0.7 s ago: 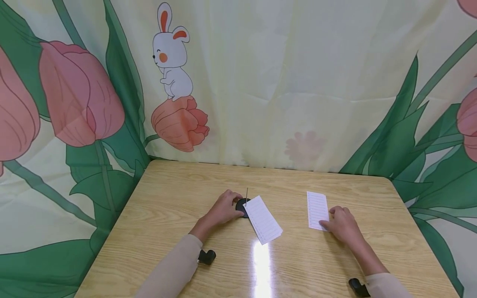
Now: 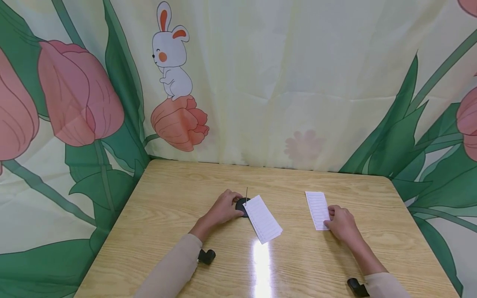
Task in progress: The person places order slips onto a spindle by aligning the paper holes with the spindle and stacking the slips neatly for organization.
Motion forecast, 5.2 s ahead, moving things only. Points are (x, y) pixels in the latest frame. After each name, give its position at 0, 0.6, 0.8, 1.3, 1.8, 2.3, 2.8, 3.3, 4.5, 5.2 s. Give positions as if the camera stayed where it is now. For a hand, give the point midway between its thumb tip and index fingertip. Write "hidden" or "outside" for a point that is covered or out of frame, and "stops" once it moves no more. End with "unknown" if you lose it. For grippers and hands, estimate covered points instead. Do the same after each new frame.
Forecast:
white lined order slip: (318, 210) (318, 209) (318, 209) (317, 204) (313, 191) (301, 186) (286, 185) (277, 188) (268, 196) (268, 198)
left hand: (246, 207) (246, 207) (246, 207) (245, 197) (246, 184) (254, 173) (264, 171) (258, 175) (252, 184) (251, 185)
right hand: (331, 216) (330, 219) (331, 217) (332, 209) (329, 196) (318, 189) (302, 187) (291, 190) (283, 199) (282, 200)

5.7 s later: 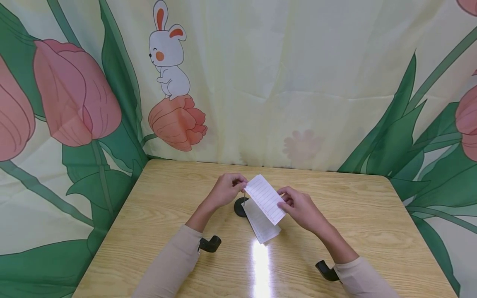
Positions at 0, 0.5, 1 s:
white lined order slip: (266, 199) (265, 207) (262, 215)
left hand: (250, 186) (248, 193) (247, 198)
right hand: (280, 201) (278, 209) (275, 219)

